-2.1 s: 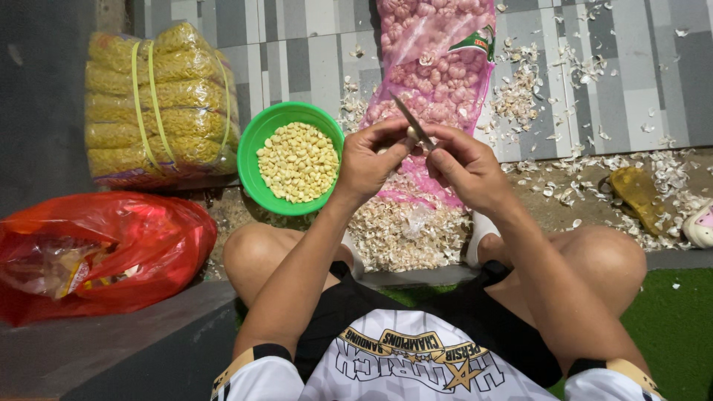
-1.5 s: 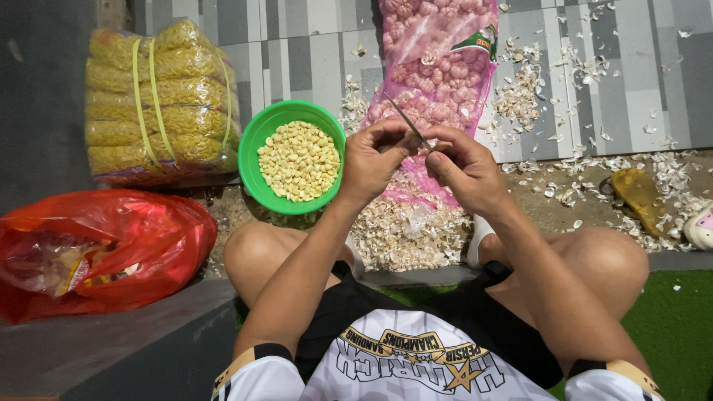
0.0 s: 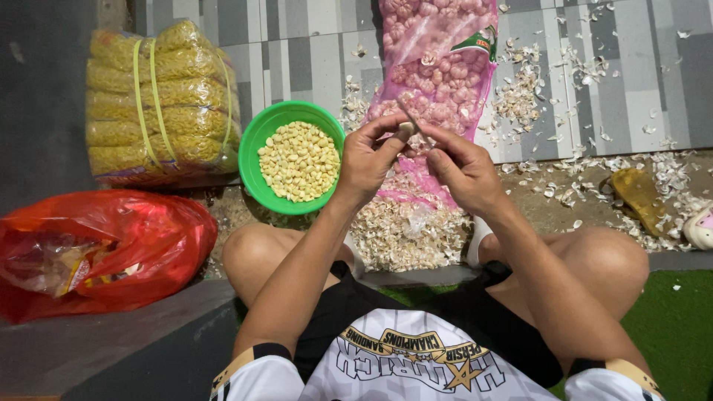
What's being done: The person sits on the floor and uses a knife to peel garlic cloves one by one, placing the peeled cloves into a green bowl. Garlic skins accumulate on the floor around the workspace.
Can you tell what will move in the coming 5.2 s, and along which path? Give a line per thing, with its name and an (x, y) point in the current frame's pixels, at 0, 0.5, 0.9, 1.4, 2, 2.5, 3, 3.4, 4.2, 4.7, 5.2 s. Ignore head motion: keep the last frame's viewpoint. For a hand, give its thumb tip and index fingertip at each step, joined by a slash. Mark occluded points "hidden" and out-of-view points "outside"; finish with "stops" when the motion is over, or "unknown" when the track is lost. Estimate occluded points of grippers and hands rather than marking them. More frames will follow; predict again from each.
kitchen knife: (419, 130) (432, 127) (415, 146) (419, 143) (423, 131) (430, 134) (429, 130) (415, 137) (423, 127) (435, 123) (428, 130)
garlic clove: hidden hidden (323, 143) (405, 142) (407, 133) (412, 137) (412, 130) (414, 128) (425, 140) (424, 130) (423, 133)
left hand: (406, 135)/(411, 118) (356, 147)/(361, 136) (319, 112)/(331, 109) (413, 152)/(408, 108) (412, 139)/(419, 118) (416, 143)/(425, 124) (411, 130)/(418, 120) (410, 129)/(413, 119) (420, 137)/(419, 127) (420, 137)/(423, 126) (421, 139)/(425, 125)
right hand: (431, 155)/(422, 125) (444, 152)/(433, 138) (434, 167)/(428, 151) (436, 162)/(423, 135) (436, 146)/(420, 129) (446, 140)/(428, 142) (442, 149)/(426, 130) (427, 158)/(428, 122) (432, 154)/(424, 128) (444, 144)/(432, 133) (442, 150)/(431, 136)

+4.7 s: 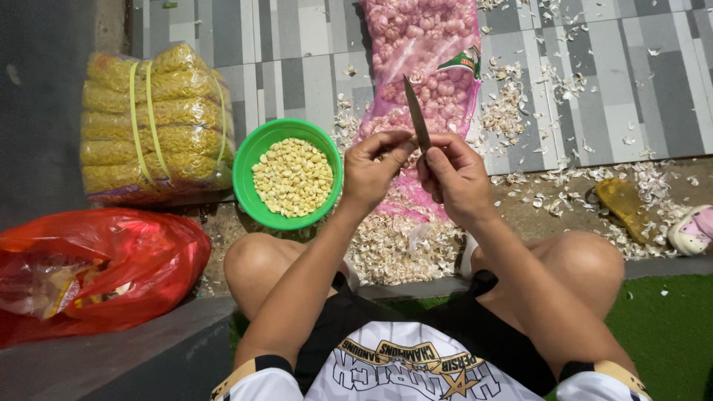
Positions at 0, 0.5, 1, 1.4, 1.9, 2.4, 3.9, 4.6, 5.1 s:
kitchen knife: (422, 134) (416, 141) (433, 129) (409, 141) (416, 136) (414, 137) (436, 121) (430, 141) (417, 148)
left hand: (409, 147)/(411, 137) (409, 150)/(413, 136) (404, 148)/(405, 125) (403, 154)/(405, 132) (404, 145)/(407, 130) (406, 146)/(408, 130) (397, 144)/(404, 132) (334, 140)/(324, 118) (381, 149)/(382, 121)
right hand: (432, 154)/(420, 144) (430, 159)/(419, 147) (441, 146)/(433, 137) (422, 162)/(416, 133) (430, 155)/(418, 135) (427, 157)/(413, 139) (446, 140)/(436, 122) (440, 154)/(440, 152) (430, 164)/(420, 144)

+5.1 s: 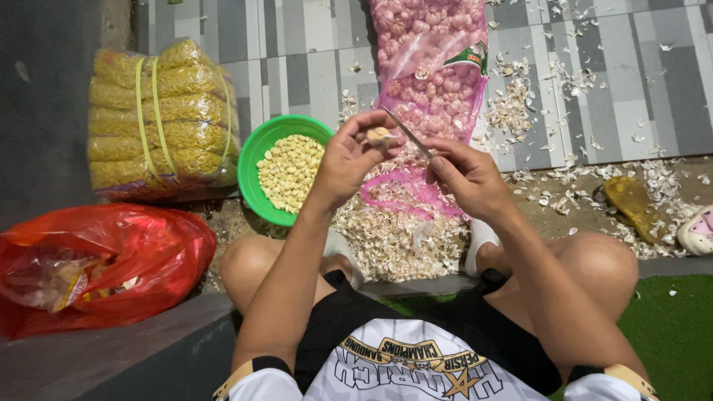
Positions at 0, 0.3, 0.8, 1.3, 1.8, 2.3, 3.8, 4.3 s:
kitchen knife: (420, 146) (412, 156) (411, 164) (415, 148) (418, 141) (405, 139) (411, 148) (417, 153)
garlic clove: (379, 135) (400, 147) (406, 157) (403, 145) (404, 140) (401, 138) (406, 149) (412, 155)
left hand: (384, 148)/(386, 119) (407, 162)/(411, 134) (411, 175)/(421, 149) (410, 149)/(415, 124) (404, 142)/(410, 127) (397, 137)/(405, 124) (407, 150)/(406, 146) (415, 159)/(414, 152)
right hand: (434, 163)/(424, 142) (427, 174)/(417, 141) (428, 179)/(416, 155) (424, 160)/(414, 140) (427, 158)/(413, 139) (418, 166)/(412, 137) (417, 166)/(416, 136) (424, 160)/(420, 145)

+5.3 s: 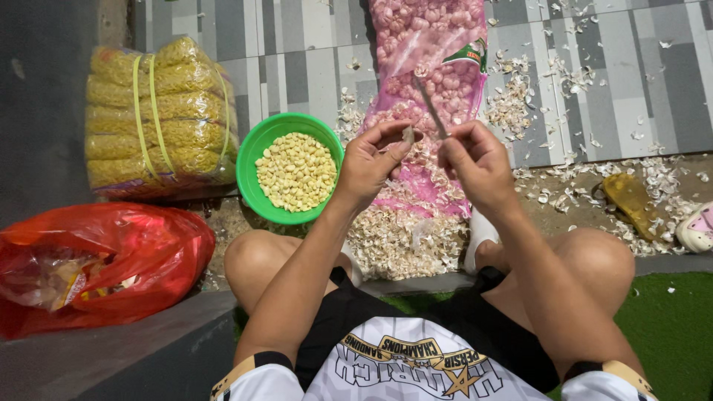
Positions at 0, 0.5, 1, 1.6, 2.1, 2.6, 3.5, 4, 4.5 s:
kitchen knife: (438, 124) (419, 136) (423, 134) (423, 134) (418, 135) (420, 134) (418, 133) (435, 134) (427, 145)
left hand: (408, 142)/(412, 124) (412, 146)/(409, 129) (413, 151)/(415, 135) (411, 147)/(413, 136) (416, 152)/(412, 140) (405, 143)/(408, 127) (404, 147)/(409, 127) (349, 146)/(347, 134) (362, 146)/(359, 112)
right hand: (446, 140)/(443, 138) (428, 156)/(416, 132) (433, 152)/(423, 140) (435, 152)/(420, 136) (429, 154)/(415, 137) (430, 153)/(420, 133) (429, 155)/(423, 128) (444, 150)/(436, 129) (438, 160)/(435, 150)

